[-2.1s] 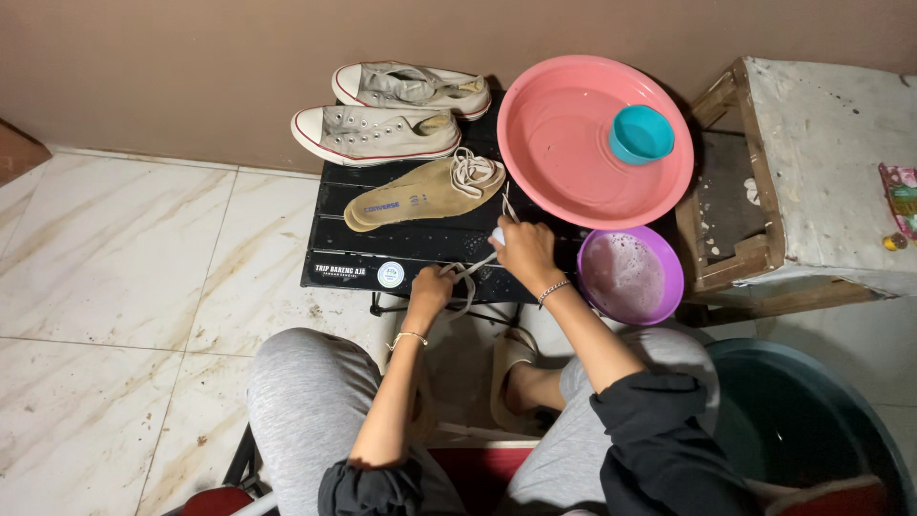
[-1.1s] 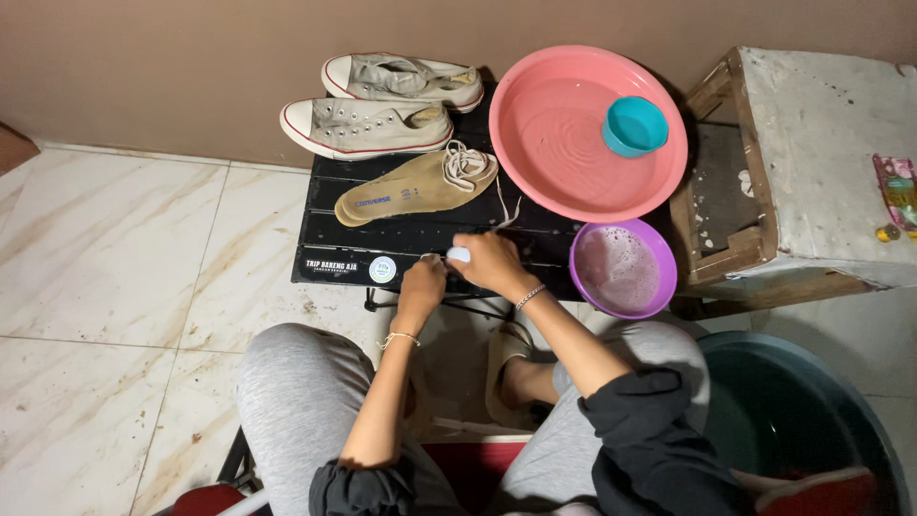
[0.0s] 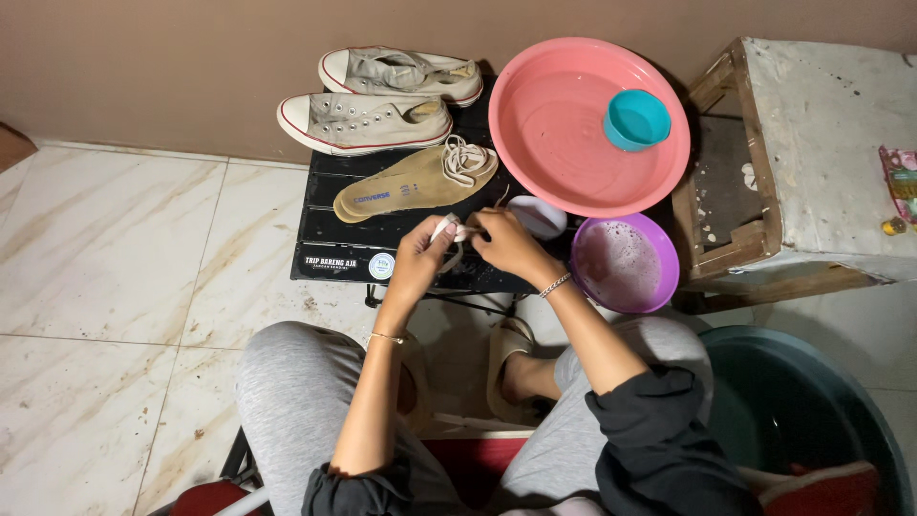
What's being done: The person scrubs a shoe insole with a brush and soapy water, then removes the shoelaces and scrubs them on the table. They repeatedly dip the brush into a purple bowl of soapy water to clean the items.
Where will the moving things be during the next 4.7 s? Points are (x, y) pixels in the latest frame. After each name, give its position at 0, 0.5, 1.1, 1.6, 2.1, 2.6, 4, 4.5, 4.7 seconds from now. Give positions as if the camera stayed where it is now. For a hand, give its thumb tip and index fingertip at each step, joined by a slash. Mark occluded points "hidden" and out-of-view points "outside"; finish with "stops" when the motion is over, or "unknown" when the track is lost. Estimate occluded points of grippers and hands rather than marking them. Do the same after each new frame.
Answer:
white scrub brush: (536, 216) (528, 213) (521, 210) (490, 218) (509, 218) (488, 224) (506, 239) (472, 244) (517, 218)
white shoelace: (453, 234) (441, 219) (448, 242) (452, 242) (451, 241) (447, 247) (447, 229) (430, 231) (444, 242)
left hand: (453, 224)/(463, 230) (401, 214)/(411, 218) (409, 254)/(400, 252) (433, 240)/(441, 254) (427, 247)/(425, 251) (429, 254)/(421, 253) (428, 215)/(436, 228) (434, 242)/(436, 244) (434, 264)/(425, 256)
right hand: (470, 233)/(465, 230) (505, 216)/(502, 208) (520, 238)/(539, 201) (489, 215)/(500, 204) (496, 215)/(513, 211) (476, 224)/(489, 219) (489, 232)/(499, 226) (458, 244)/(468, 240) (505, 217)/(515, 213)

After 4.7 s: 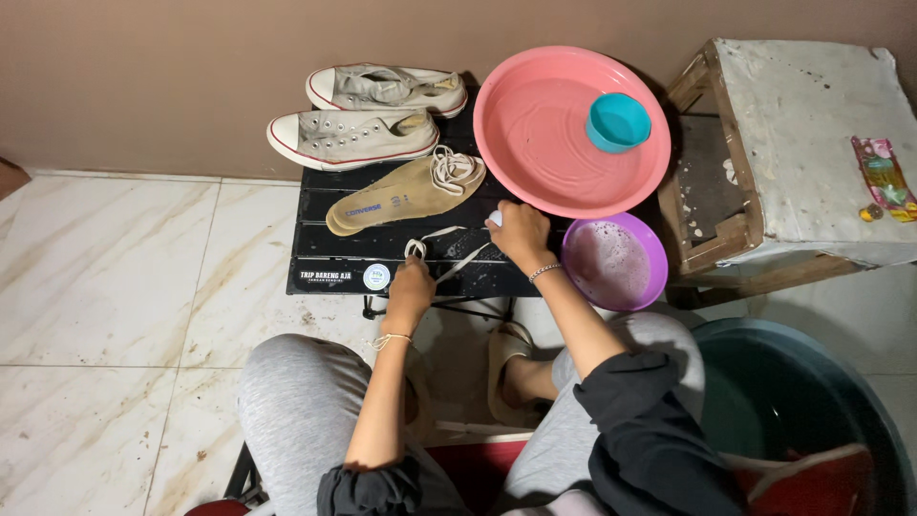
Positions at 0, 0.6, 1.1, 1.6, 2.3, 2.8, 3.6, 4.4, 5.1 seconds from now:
white scrub brush: (502, 224) (467, 236) (451, 266) (480, 220) (462, 234) (457, 250) (459, 244) (458, 238) (493, 228)
white shoelace: (433, 251) (423, 247) (417, 247) (446, 242) (442, 260) (430, 261) (447, 275) (445, 266) (433, 263)
left hand: (424, 273)/(415, 265) (423, 252)/(427, 254) (418, 259)/(420, 263) (455, 239)/(457, 260) (434, 266)/(434, 270) (410, 254)/(420, 264) (443, 282)/(450, 284) (443, 253)/(455, 257) (391, 255)/(400, 255)
right hand: (490, 224)/(501, 219) (452, 237)/(468, 234) (440, 270)/(448, 265) (466, 200)/(483, 202) (451, 232)/(465, 228) (441, 241)/(454, 239) (447, 237)/(460, 236) (442, 224)/(455, 225) (480, 222)/(495, 221)

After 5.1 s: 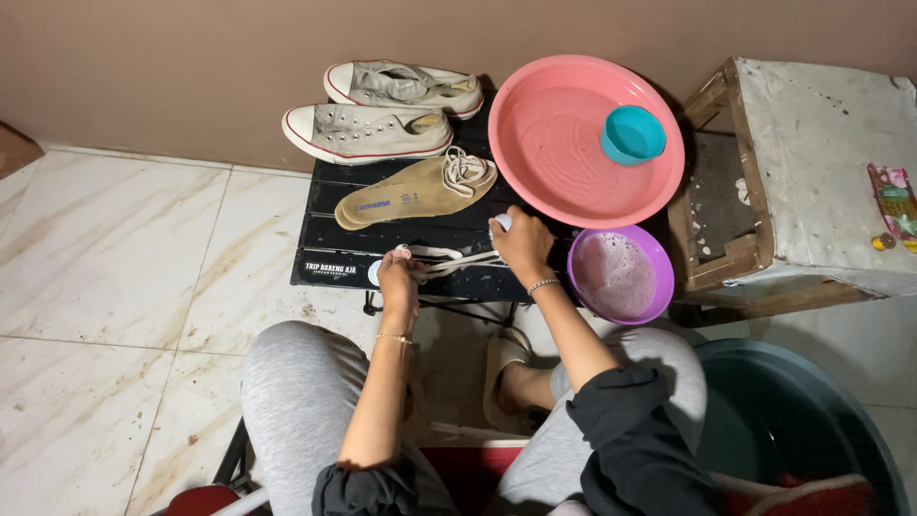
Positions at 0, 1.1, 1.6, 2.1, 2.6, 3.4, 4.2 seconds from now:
white scrub brush: (504, 231) (465, 251) (484, 239) (502, 228) (519, 217) stops
white shoelace: (441, 262) (432, 275) (450, 226) (469, 206) (461, 190) stops
left hand: (401, 252)/(409, 252) (408, 241)/(418, 250) (448, 179)/(460, 191) (455, 212)/(455, 217) (448, 213)/(438, 205) (423, 211)/(402, 198) (427, 219)/(409, 209)
right hand: (491, 224)/(507, 224) (456, 249)/(467, 244) (490, 234)/(497, 200) (474, 196)/(470, 179) (484, 208)/(489, 187) (579, 243)/(584, 220) (563, 244)/(566, 228)

